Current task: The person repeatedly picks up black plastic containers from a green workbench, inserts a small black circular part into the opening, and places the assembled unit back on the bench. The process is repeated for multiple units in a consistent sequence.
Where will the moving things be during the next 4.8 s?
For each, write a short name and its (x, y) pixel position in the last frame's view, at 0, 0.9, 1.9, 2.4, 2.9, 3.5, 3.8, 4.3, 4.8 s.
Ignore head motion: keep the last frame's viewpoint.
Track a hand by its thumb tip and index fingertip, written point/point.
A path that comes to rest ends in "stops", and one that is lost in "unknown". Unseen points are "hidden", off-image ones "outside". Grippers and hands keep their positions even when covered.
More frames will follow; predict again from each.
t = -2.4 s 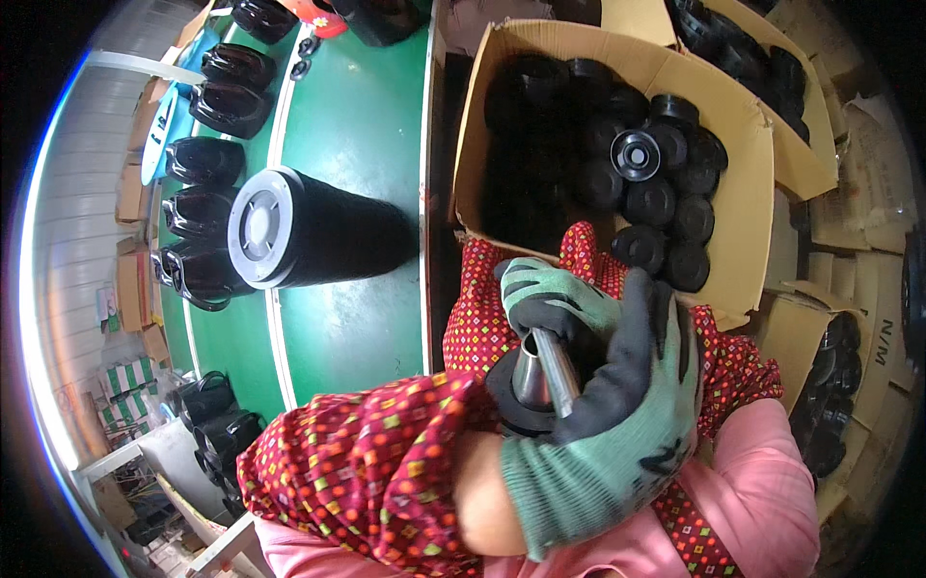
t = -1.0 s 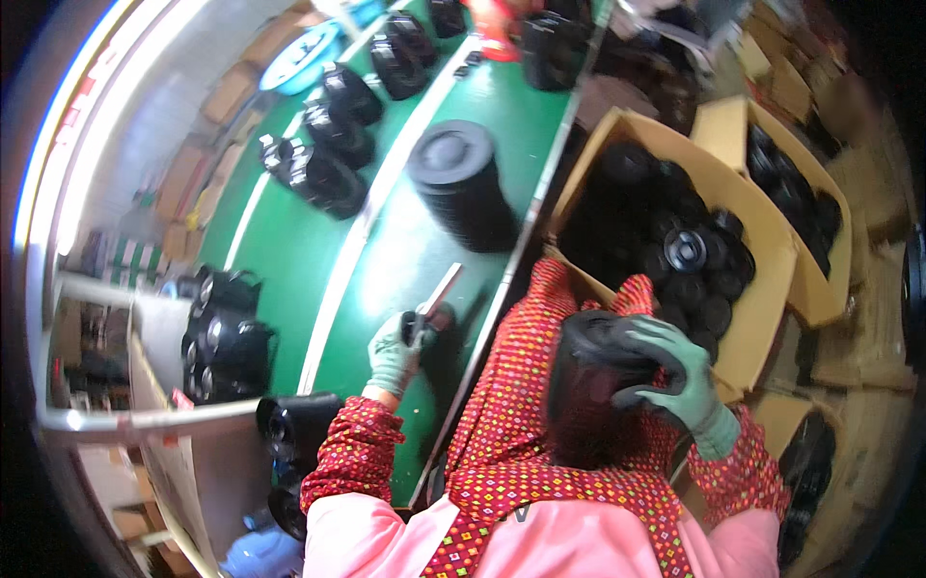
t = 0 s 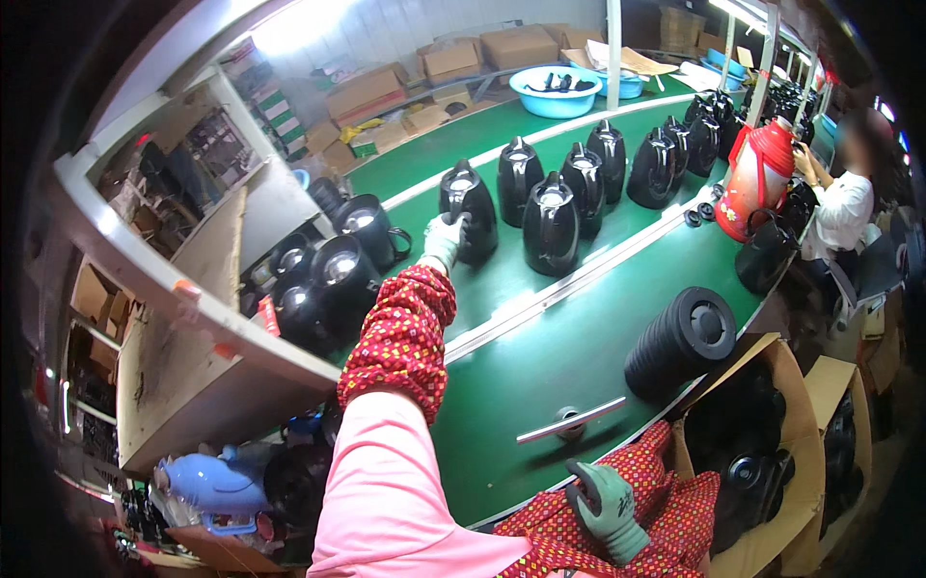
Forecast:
black plastic thermos jug: (368, 231) (396, 240) (626, 540) (571, 499) (581, 472) (628, 561) (635, 566) outside outside
round black base cap: (705, 322) (705, 322) (705, 322) (690, 322) (701, 403) outside (695, 562) outside outside
left hand: (459, 217)/(458, 223) (397, 229)/(378, 225) (551, 503)/(577, 481) (554, 493)/(586, 468) (574, 492)/(596, 453) (604, 543)/(623, 521) (591, 523)/(603, 486) (612, 546)/(621, 490) (593, 526)/(601, 492)
right hand: (566, 494)/(572, 466) (562, 492)/(564, 467) (686, 545)/(664, 490) (650, 362)/(677, 298) (669, 430)/(715, 349) outside/(715, 529) (711, 528)/(673, 511) outside/(745, 524) outside/(733, 534)

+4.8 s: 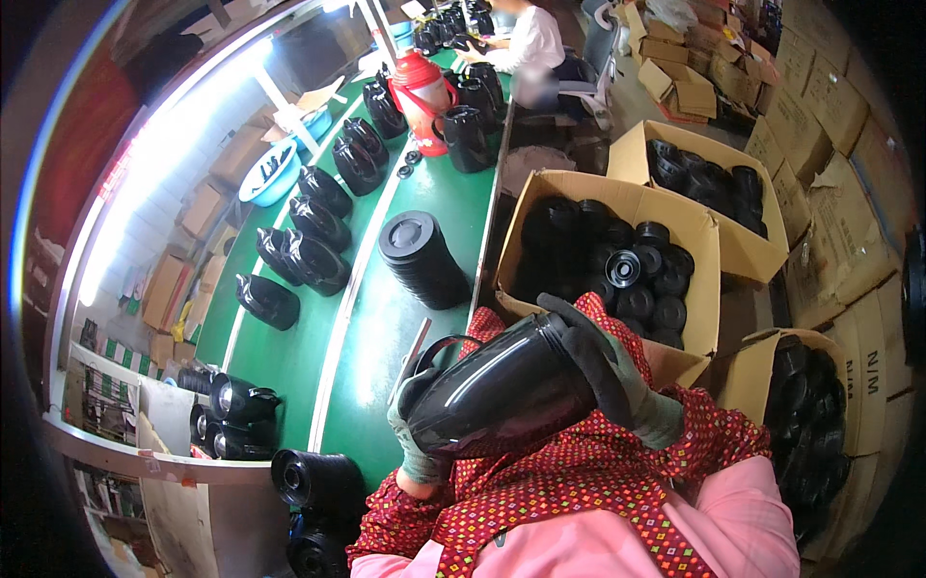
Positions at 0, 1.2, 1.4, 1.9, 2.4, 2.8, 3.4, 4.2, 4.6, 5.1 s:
metal T-handle wrench: (414, 351) (414, 351) (414, 351) (414, 351) (414, 351) (414, 351) (414, 351) (414, 351) (452, 286) (543, 283)
black plastic thermos jug: (499, 390) (503, 389) (504, 398) (503, 393) (520, 410) (517, 391) (519, 406) (556, 400) (550, 389) (562, 352)
round black base cap: (576, 355) (569, 352) (553, 379) (581, 363) (584, 368) (587, 374) (593, 384) (547, 339) (542, 346) (534, 335)
left hand: (463, 395)/(442, 371) (496, 403)/(476, 371) (546, 422)/(550, 367) (447, 383)/(434, 364) (471, 403)/(475, 377) (469, 387)/(458, 354) (492, 390)/(520, 385) (412, 397)/(385, 358) (423, 367)/(419, 342) (557, 336)/(567, 275)
right hand: (567, 342)/(547, 299) (552, 399)/(546, 324) (556, 454)/(528, 376) (573, 345)/(544, 333) (568, 336)/(533, 359) (589, 369)/(564, 331) (583, 447)/(565, 380) (529, 341)/(514, 343) (534, 327)/(518, 319) (535, 305)/(519, 298)

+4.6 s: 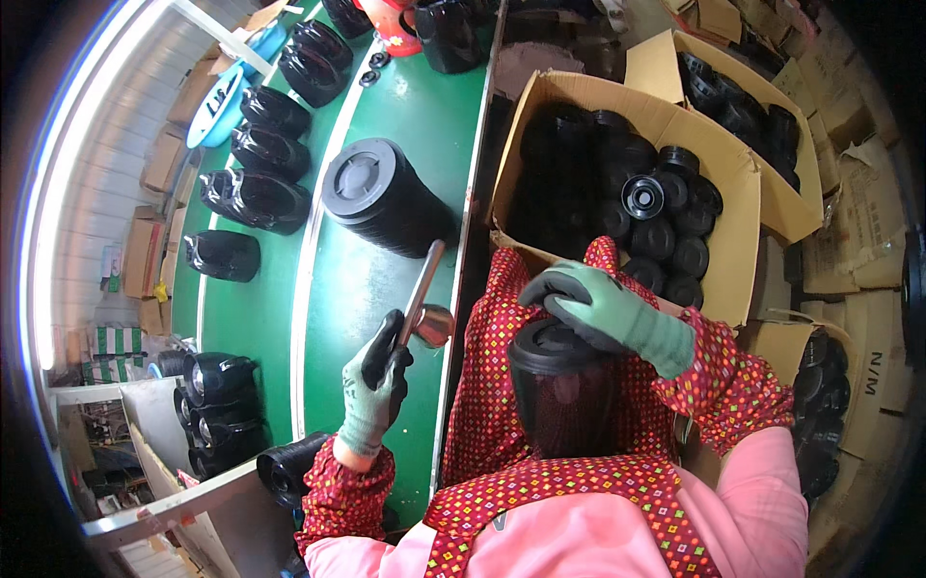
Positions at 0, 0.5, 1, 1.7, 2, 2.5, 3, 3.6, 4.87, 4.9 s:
metal T-handle wrench: (422, 303) (574, 306) (565, 279) (564, 258) (567, 234) (476, 262) (377, 360) (346, 400) stops
black plastic thermos jug: (564, 393) (588, 338) (545, 310) (565, 315) (560, 319) (570, 362) (566, 326) (267, 278) (253, 251) (253, 251)
black plastic thermos jug: (220, 380) (220, 380) (220, 380) (220, 380) (220, 380) (220, 380) (220, 380) (220, 380) (282, 379) (303, 373)
round black base cap: (558, 344) (547, 340) (534, 336) (564, 349) (550, 337) (566, 328) (603, 232) hidden hidden hidden
left hand: (402, 350)/(394, 314) (589, 369)/(612, 270) (644, 399)/(644, 355) (532, 327)/(548, 286) (545, 267)/(556, 245) (453, 292)/(450, 283) (420, 389)/(374, 349) (274, 300)/(283, 299) (319, 410)/(298, 389) (335, 416)/(314, 394)
right hand: (546, 305)/(525, 293) (551, 282)/(528, 268) (558, 318)/(539, 288) (579, 335)/(574, 272) (591, 335)/(580, 265) (596, 386)/(579, 298) (628, 278)/(613, 240) (459, 365)/(443, 340) (340, 359)/(341, 300) (344, 359)/(351, 304)

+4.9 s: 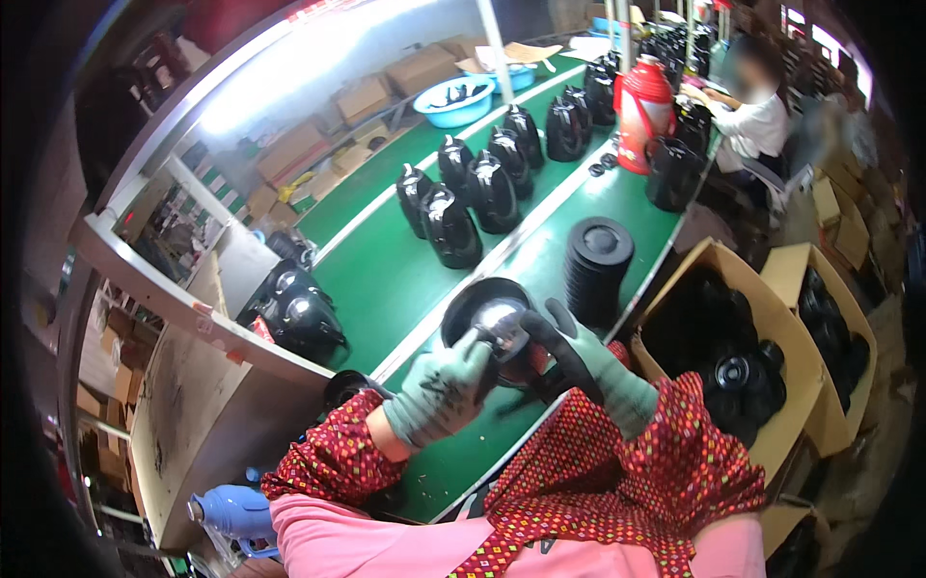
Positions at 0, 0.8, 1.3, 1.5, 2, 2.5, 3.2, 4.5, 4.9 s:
black plastic thermos jug: (495, 331) (585, 441) (537, 383) (540, 385) (579, 412) (587, 414) (627, 434) (642, 419) (683, 431)
round black base cap: (600, 241) (600, 241) (599, 240) (601, 272) (650, 399) (655, 411) (680, 448) (715, 430) (697, 422)
left hand: (484, 378)/(488, 350) (574, 429)/(598, 414) (554, 408)/(556, 368) (554, 413)/(557, 377) (591, 438)/(603, 416) (529, 373)/(537, 360) (581, 390)/(586, 371) (580, 376)/(594, 370) (639, 478)/(654, 377)
right hand: (524, 344)/(536, 315) (625, 425)/(574, 376) (585, 264)/(588, 219) (583, 306)/(594, 244) (624, 447)/(650, 358) (669, 423)/(703, 345) (691, 387)/(656, 372) (720, 429)/(715, 384) (714, 413)/(690, 386)

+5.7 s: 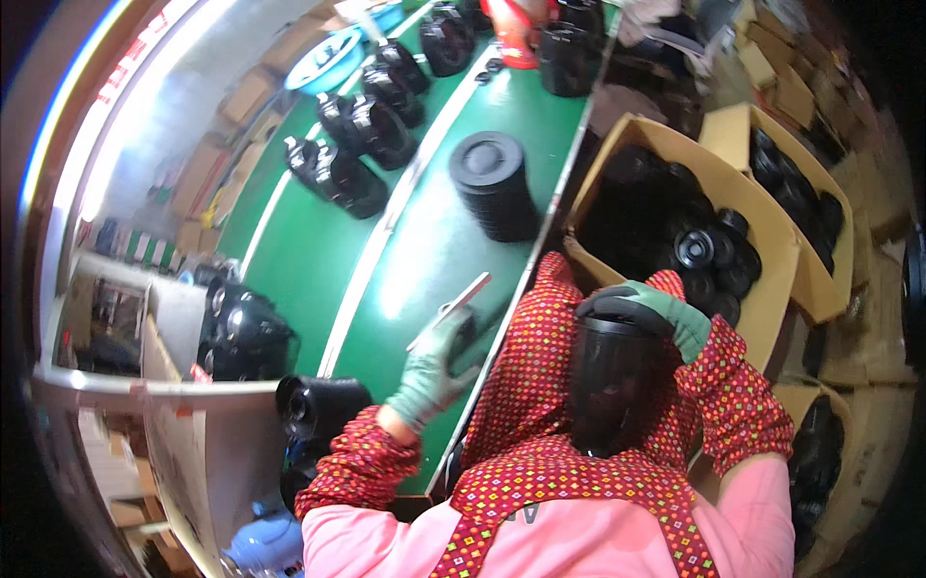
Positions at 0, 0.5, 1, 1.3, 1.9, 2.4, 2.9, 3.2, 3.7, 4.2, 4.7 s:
metal T-handle wrench: (454, 311) (526, 276) (640, 263) (635, 266) (629, 279) (639, 273) (663, 276) (629, 275) (641, 283) (549, 240) (447, 304)
black plastic thermos jug: (615, 381) (618, 344) (615, 343) (592, 332) (625, 362) (627, 333) (631, 328) (633, 326) (636, 322) (630, 329) (619, 339)
round black base cap: (625, 314) (619, 314) (599, 323) (590, 327) (628, 347) (627, 322) (630, 319) (631, 317) (633, 315) (630, 302) (635, 287)
left hand: (479, 367)/(472, 319) (484, 315)/(497, 270) (666, 354)/(694, 303) (683, 363)/(689, 333) (600, 320)/(603, 277) (610, 283)/(623, 251) (638, 317)/(659, 289) (703, 342)/(701, 319) (619, 350)/(608, 343) (514, 256)/(513, 250) (419, 333)/(421, 328)
right hand: (596, 309)/(581, 312) (603, 276)/(582, 235) (614, 288)/(602, 279) (609, 304)/(597, 286) (629, 330)/(630, 283) (667, 308)/(652, 269) (571, 258)/(556, 287) (591, 271)/(571, 286) (637, 305)/(631, 295) (633, 250)/(622, 203) (652, 333)/(648, 285)

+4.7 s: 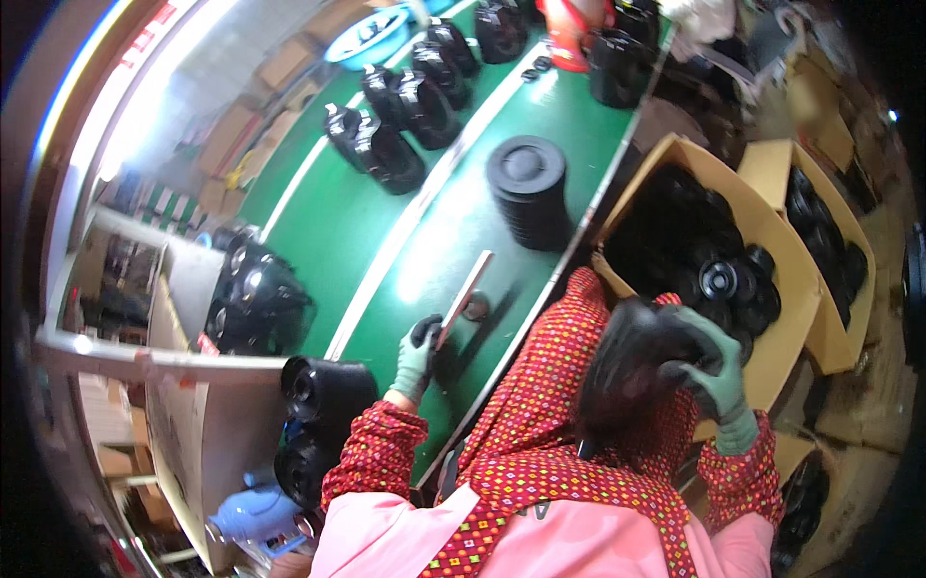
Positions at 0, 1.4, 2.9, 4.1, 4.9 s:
black plastic thermos jug: (634, 373) (326, 177) stops
black plastic thermos jug: (269, 289) (269, 289) (539, 306) (600, 352) (604, 379)
left hand: (434, 325)/(436, 319) (343, 219)/(303, 207) (444, 360)/(447, 328) (438, 393)/(441, 347) (478, 426)/(487, 367)
right hand: (666, 369)/(672, 319) (516, 363)/(504, 340) (559, 344)/(542, 305) (617, 361)/(611, 318) (631, 400)/(627, 347)

